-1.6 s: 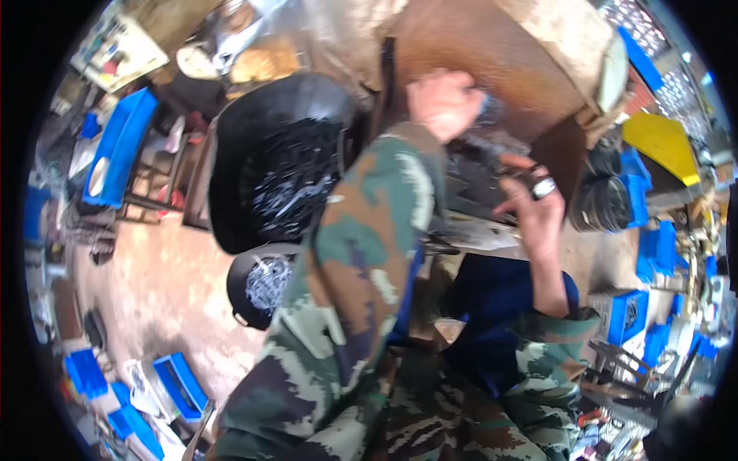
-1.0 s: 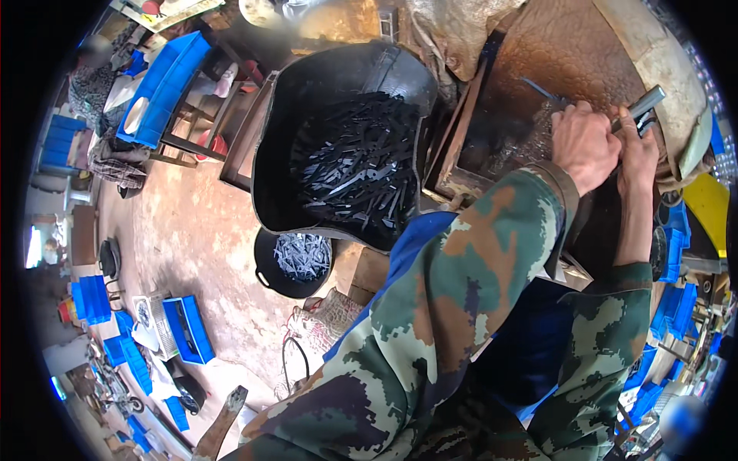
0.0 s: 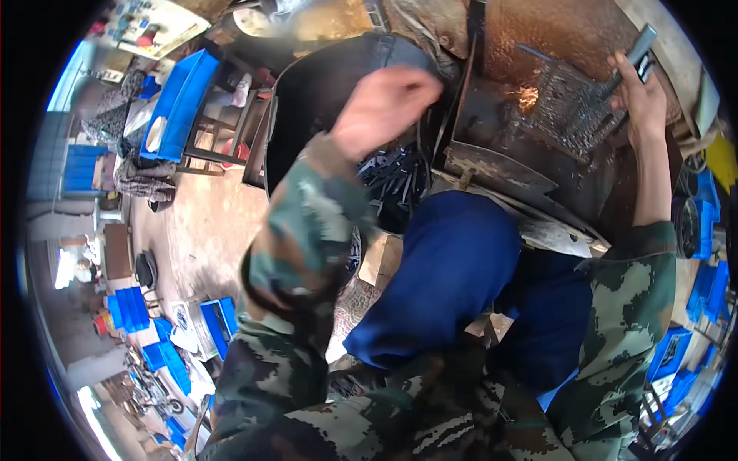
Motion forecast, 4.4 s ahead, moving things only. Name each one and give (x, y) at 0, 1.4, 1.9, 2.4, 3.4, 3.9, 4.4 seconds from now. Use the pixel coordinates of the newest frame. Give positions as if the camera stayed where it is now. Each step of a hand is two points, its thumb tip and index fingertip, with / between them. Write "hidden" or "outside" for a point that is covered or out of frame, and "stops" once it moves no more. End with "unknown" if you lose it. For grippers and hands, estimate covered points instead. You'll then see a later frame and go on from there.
flat metal plier blank: hidden hidden (332, 200) (323, 196) (344, 136) (331, 139) (409, 110)
left hand: (435, 95)/(435, 93) (327, 211)/(329, 195) (321, 208)/(325, 196) (303, 197)/(306, 192) (332, 143)/(336, 134) (323, 142)/(329, 135) (402, 120)/(403, 113)

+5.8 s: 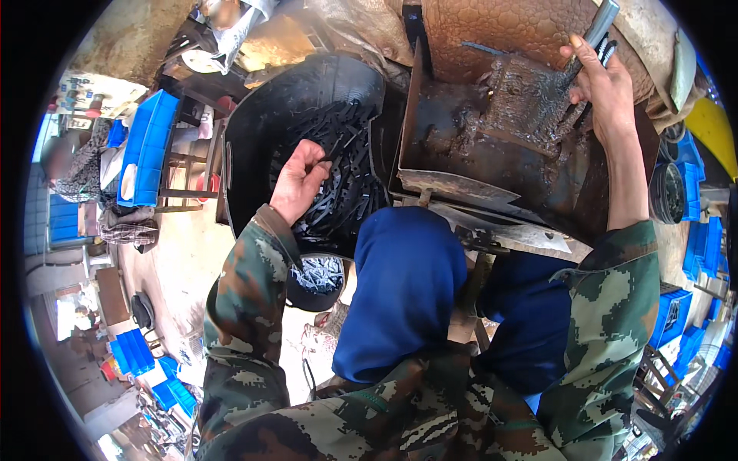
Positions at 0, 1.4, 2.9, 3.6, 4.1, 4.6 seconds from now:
hinged grinding jig with steel lever handle: (551, 95) (561, 146) (526, 195) stops
bunch of ground metal plier blanks: (602, 58) (608, 150) (617, 144) (636, 168) (630, 177) (632, 182)
flat metal plier blank: (484, 48) hidden (587, 126) (609, 146) (614, 153) hidden
flat metal plier blank: (329, 156) (555, 45) (542, 84) (506, 124) (511, 127) (516, 128)
left hand: (327, 167)/(321, 162) (547, 66)/(540, 61) (547, 108)/(543, 115) (494, 130)/(502, 129) (489, 127)/(500, 122) (497, 118)/(495, 114)
right hand: (574, 37)/(565, 47) (564, 140)/(563, 128) (599, 122)/(591, 119) (638, 136)/(620, 133) (642, 145)/(627, 141) (639, 148)/(628, 159)

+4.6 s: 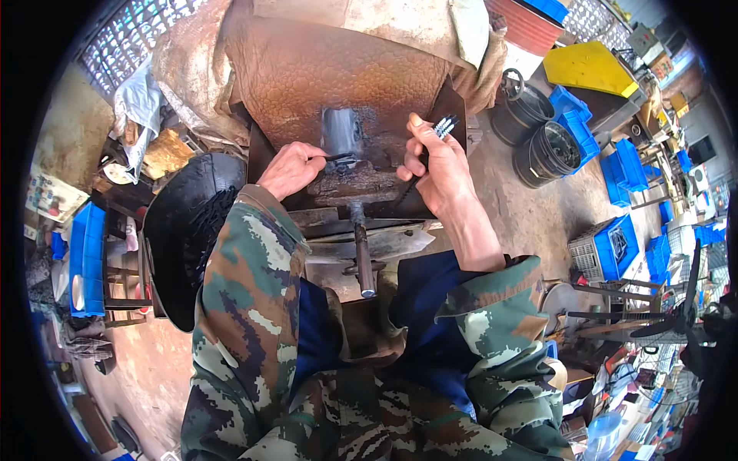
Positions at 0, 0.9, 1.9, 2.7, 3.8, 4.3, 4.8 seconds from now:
hinged grinding jig with steel lever handle: (356, 207) (357, 202) (360, 119) (355, 124) stops
bunch of ground metal plier blanks: (429, 148) (368, 244) (381, 68) (375, 74) stops
flat metal plier blank: (339, 161) (329, 159) (306, 110) stops
dark metal plier blanks: (338, 156) (307, 123) (315, 97) (189, 197) (202, 218) (206, 214) (202, 221)
left hand: (320, 160)/(323, 158) (296, 139)/(299, 140) (311, 113)/(312, 112) (195, 208)/(191, 207) (205, 227)/(201, 214) stops
right hand: (419, 118)/(416, 133) (382, 251)/(355, 237) (355, 71)/(359, 69) stops

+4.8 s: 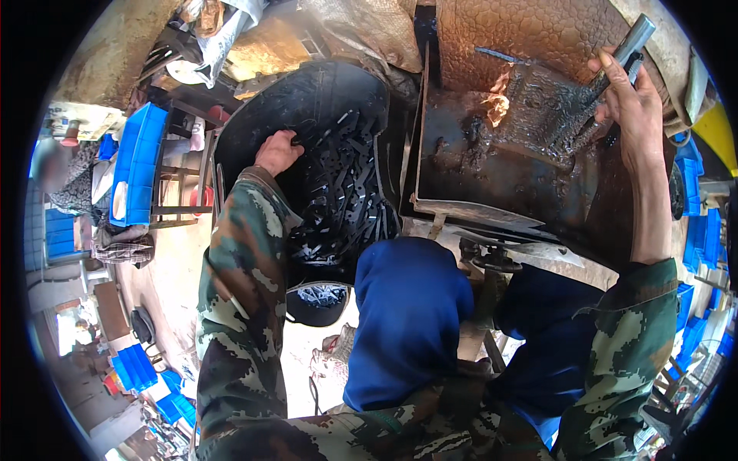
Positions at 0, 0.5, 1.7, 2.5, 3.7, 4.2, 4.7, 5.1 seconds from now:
bunch of ground metal plier blanks: (628, 71) (630, 73) (628, 73) (624, 72) (620, 69) (615, 66) (610, 63) (615, 67)
flat metal plier blank: hidden hidden hidden (310, 130) (334, 192) (330, 181) (321, 189) (336, 148)
dark metal plier blanks: (300, 139) (311, 147) (324, 135) hidden hidden hidden hidden hidden
left hand: (299, 149)/(292, 133) (309, 155)/(300, 146) (322, 151)/(317, 133) (292, 148)/(291, 133) (337, 206)/(334, 203) (337, 193)/(327, 191) (322, 200)/(324, 197) (338, 181)/(344, 194)
right hand: (607, 58)/(602, 53) (606, 57)/(602, 53) (604, 56)/(600, 54) (600, 54)/(596, 54) (596, 49)/(593, 50) stops

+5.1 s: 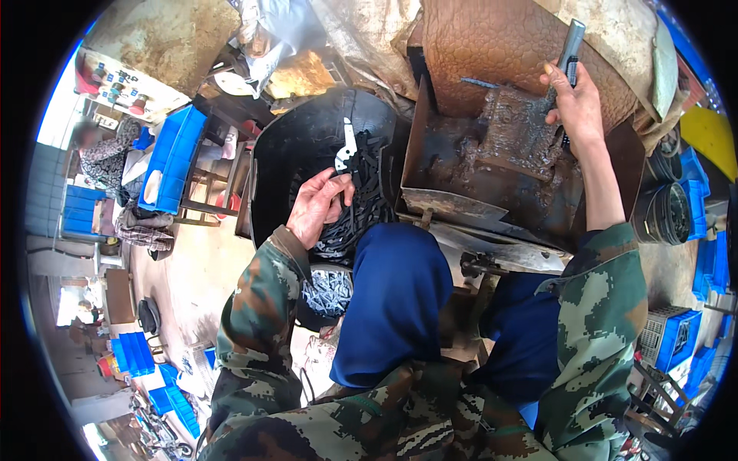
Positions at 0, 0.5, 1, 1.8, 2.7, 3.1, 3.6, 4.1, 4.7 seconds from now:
hinged grinding jig with steel lever handle: (536, 120) (535, 126) (551, 127) (568, 107) (524, 193) (523, 215) stops
bunch of ground metal plier blanks: (571, 76) (569, 73) (576, 76) (584, 78) (538, 227) (533, 232) (589, 162) (580, 156) (602, 176)
flat metal plier blank: (480, 83) (479, 83) (478, 84) (477, 83) hidden hidden hidden (535, 150) (574, 160)
flat metal plier blank: (345, 152) (498, 63) (512, 63) hidden (524, 75) (510, 132) (522, 120) (535, 113) (520, 151)
left hand: (344, 177)/(348, 188) (493, 101)/(510, 113) (529, 85)/(540, 92) (547, 76)/(559, 109) (526, 98)/(523, 108) (485, 139)/(474, 137) (502, 130)/(498, 135) (517, 120)/(522, 133) (491, 154)/(494, 160)
right hand: (547, 64)/(551, 67) (548, 64)/(551, 67) (552, 67)/(555, 71) (567, 77)/(560, 67) (525, 239)/(518, 216) (523, 246)/(512, 227) (568, 151)/(561, 152) (570, 138)/(564, 141) (594, 150)/(582, 157)

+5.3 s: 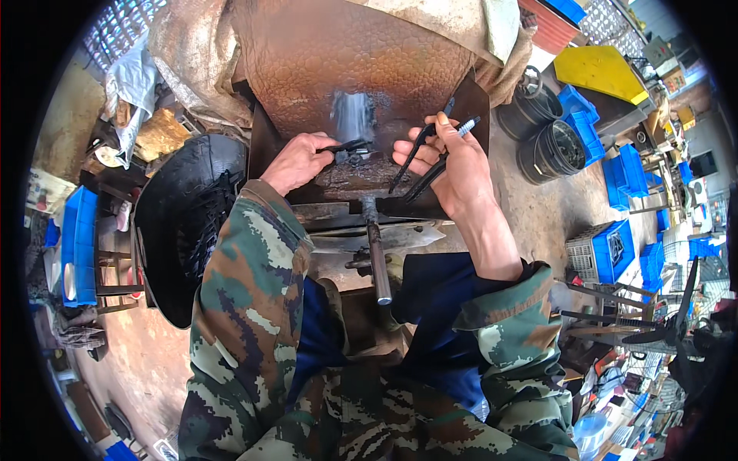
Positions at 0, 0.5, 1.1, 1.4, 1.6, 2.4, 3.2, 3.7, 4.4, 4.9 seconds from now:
hinged grinding jig with steel lever handle: (368, 203) (368, 203) (370, 200) (392, 159) (379, 133) (377, 111) (366, 112) (373, 111) (374, 110) (365, 110)
bunch of ground metal plier blanks: (444, 156) (465, 148) (384, 247) (420, 175) (421, 112) (403, 58) stops
flat metal plier blank: (346, 149) (353, 155) (353, 155) (337, 138) (328, 128) (300, 98) stops
dark metal plier blanks: (348, 144) (357, 123) (308, 116) (330, 90) (339, 78) (342, 81) (188, 240) (198, 240) (204, 238) (202, 234)
left hand: (330, 158)/(340, 153) (331, 138)/(330, 139) (300, 132)/(303, 140) (304, 110)/(308, 112) (332, 97)/(336, 98) (338, 99)/(338, 98) (198, 246)/(187, 239) (209, 248)/(199, 240) (209, 251)/(199, 240) (207, 245)/(194, 236)
right hand: (446, 116)/(430, 123) (427, 138)/(425, 152) (396, 256)/(372, 238) (373, 193)/(375, 173) (377, 114)/(383, 107) (371, 57)/(373, 61) stops

